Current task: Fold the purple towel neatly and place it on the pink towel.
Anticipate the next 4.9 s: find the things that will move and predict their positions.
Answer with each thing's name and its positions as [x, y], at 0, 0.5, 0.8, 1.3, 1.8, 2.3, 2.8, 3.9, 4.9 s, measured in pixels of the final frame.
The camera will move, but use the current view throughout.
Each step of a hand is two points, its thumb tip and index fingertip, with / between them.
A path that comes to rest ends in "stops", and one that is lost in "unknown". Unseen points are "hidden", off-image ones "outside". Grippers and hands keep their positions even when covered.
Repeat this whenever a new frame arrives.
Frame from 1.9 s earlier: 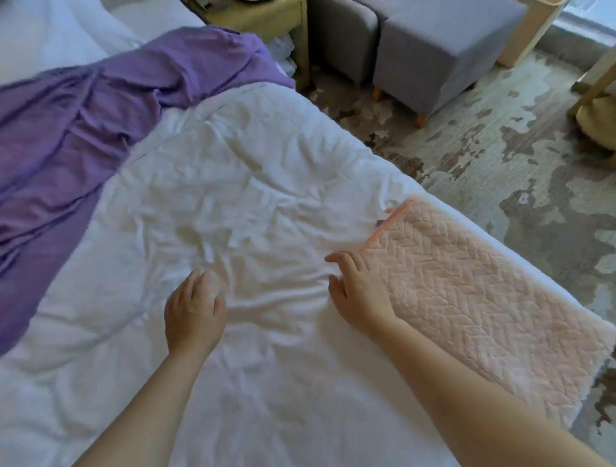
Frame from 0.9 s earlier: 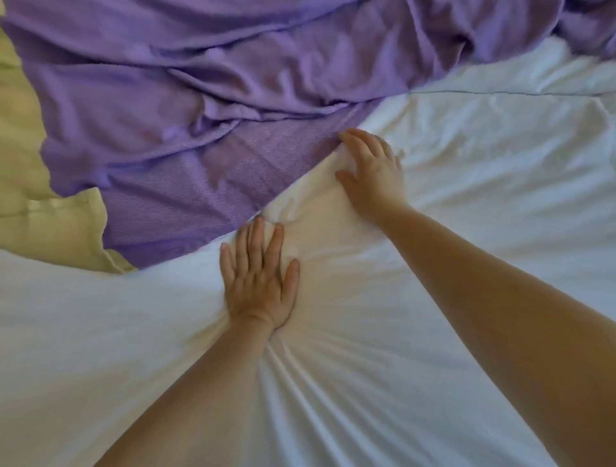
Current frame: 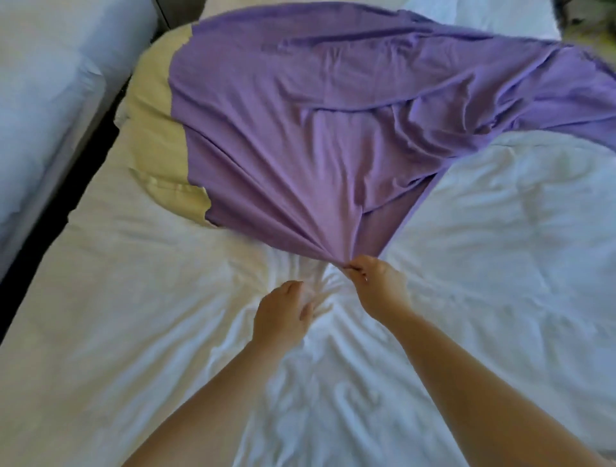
left hand: [310, 301]/[306, 284] [452, 410]/[442, 380] unknown
right hand: [344, 265]/[350, 272] [502, 399]/[502, 447] unknown

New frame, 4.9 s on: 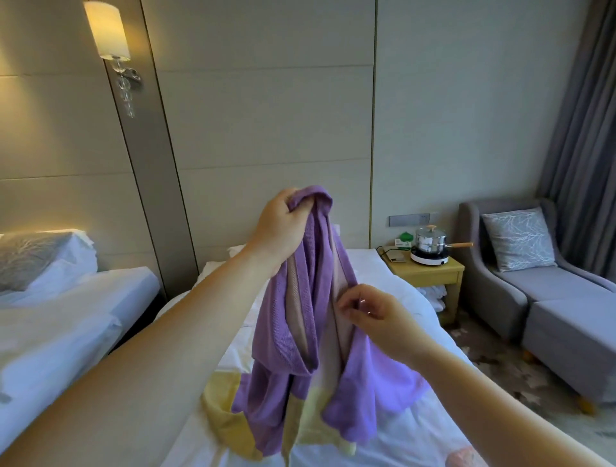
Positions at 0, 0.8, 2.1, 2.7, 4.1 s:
purple towel with yellow band: [313, 347] [297, 332] [301, 346] [300, 355] [299, 356]
left hand: [309, 195]/[317, 200] [243, 179]/[237, 186] [276, 224]/[281, 237] [293, 228]/[304, 235] [262, 264]/[269, 268]
right hand: [345, 314]/[340, 308] [377, 296]/[371, 296] [344, 307]/[352, 307] [305, 306]/[320, 298] [348, 280]/[348, 292]

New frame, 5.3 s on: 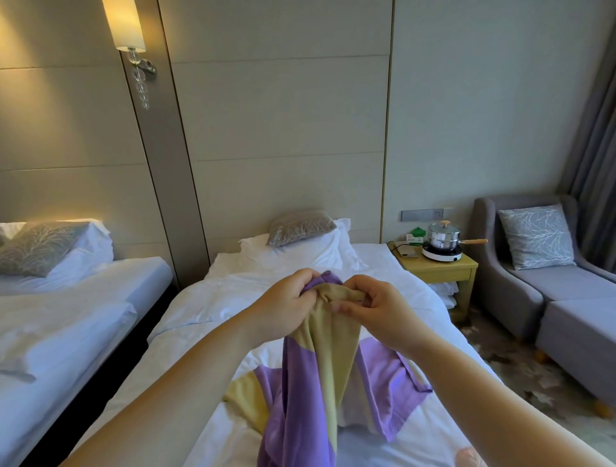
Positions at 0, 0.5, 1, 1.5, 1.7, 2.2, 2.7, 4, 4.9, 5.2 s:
purple towel with yellow band: [313, 380] [297, 368] [260, 298] [254, 315] [288, 346] [299, 334] [280, 319] [278, 319] [292, 327] [284, 331]
left hand: [318, 285]/[325, 294] [327, 258]/[321, 262] [248, 118]/[251, 127] [163, 161]/[163, 177] [313, 255]/[312, 242] [316, 211]/[303, 223] [288, 179]/[287, 183] [191, 183]/[177, 196] [290, 201]/[279, 220] [233, 197]/[228, 209]
right hand: [329, 306]/[336, 303] [315, 313]/[309, 302] [295, 318]/[304, 323] [322, 217]/[322, 230] [299, 232]/[300, 249] [338, 285]/[327, 276] [319, 297]/[307, 292] [352, 278]/[351, 295] [352, 298]/[357, 308] [365, 306]/[382, 316]

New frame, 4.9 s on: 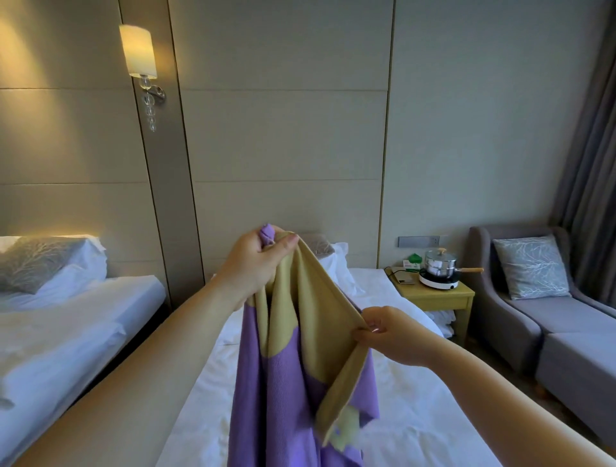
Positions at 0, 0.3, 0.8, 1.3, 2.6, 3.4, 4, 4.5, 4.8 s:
purple towel with yellow band: [294, 361] [286, 365] [292, 396] [287, 417] [307, 409] [311, 411] [313, 413] [308, 406] [310, 413]
left hand: [297, 233]/[285, 251] [241, 227]/[235, 239] [232, 283]/[222, 289] [271, 297]/[279, 283] [289, 305]/[299, 310] [306, 310]/[312, 304] [312, 318]/[312, 316] [305, 301]/[326, 301] [322, 315]/[327, 306]
right hand: [354, 331]/[359, 341] [367, 339]/[384, 351] [353, 287]/[359, 293] [351, 314]/[329, 304] [322, 320]/[322, 307] [326, 316]/[323, 312] [327, 317]/[331, 313] [317, 313]/[318, 314] [318, 317]/[326, 314]

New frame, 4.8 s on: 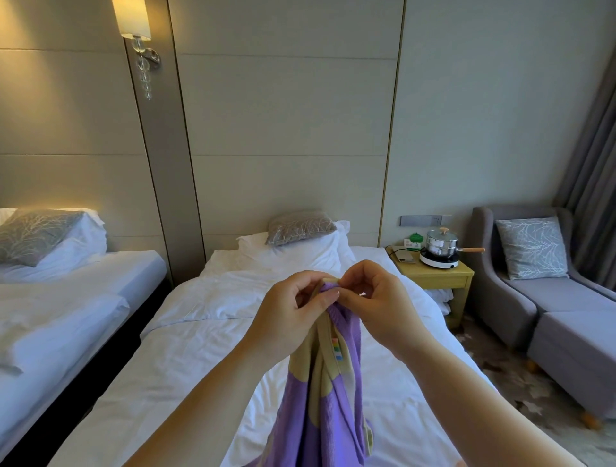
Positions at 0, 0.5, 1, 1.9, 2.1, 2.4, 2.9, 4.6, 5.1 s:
purple towel with yellow band: [325, 385] [306, 339] [315, 315] [293, 330] [305, 331] [308, 304] [310, 268] [309, 421] [310, 322]
left hand: [339, 288]/[344, 279] [310, 204]/[318, 193] [305, 186]/[313, 178] [215, 167]/[214, 154] [189, 203]/[190, 195] [163, 189]/[161, 180] [150, 152]/[144, 138] [216, 347]/[216, 342] [244, 243]/[239, 239]
right hand: [333, 291]/[341, 287] [336, 294]/[339, 277] [333, 220]/[329, 232] [395, 342]/[404, 345] [424, 292]/[426, 294] [443, 207]/[449, 206] [455, 151]/[465, 144] [397, 339]/[400, 343] [374, 244]/[370, 247]

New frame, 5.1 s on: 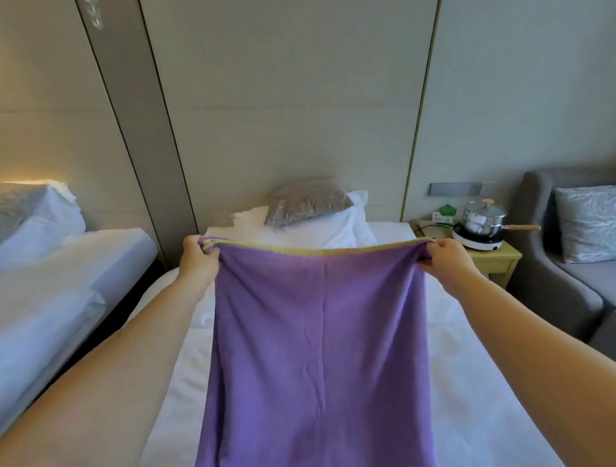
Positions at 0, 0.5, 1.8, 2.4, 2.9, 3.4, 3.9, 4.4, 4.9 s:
purple towel with yellow band: [321, 361] [312, 219] outside outside outside outside outside outside outside
left hand: [213, 251]/[206, 243] [122, 104]/[107, 84] outside outside outside outside outside outside outside
right hand: [427, 251]/[419, 257] [500, 114]/[495, 111] outside outside outside outside outside outside outside

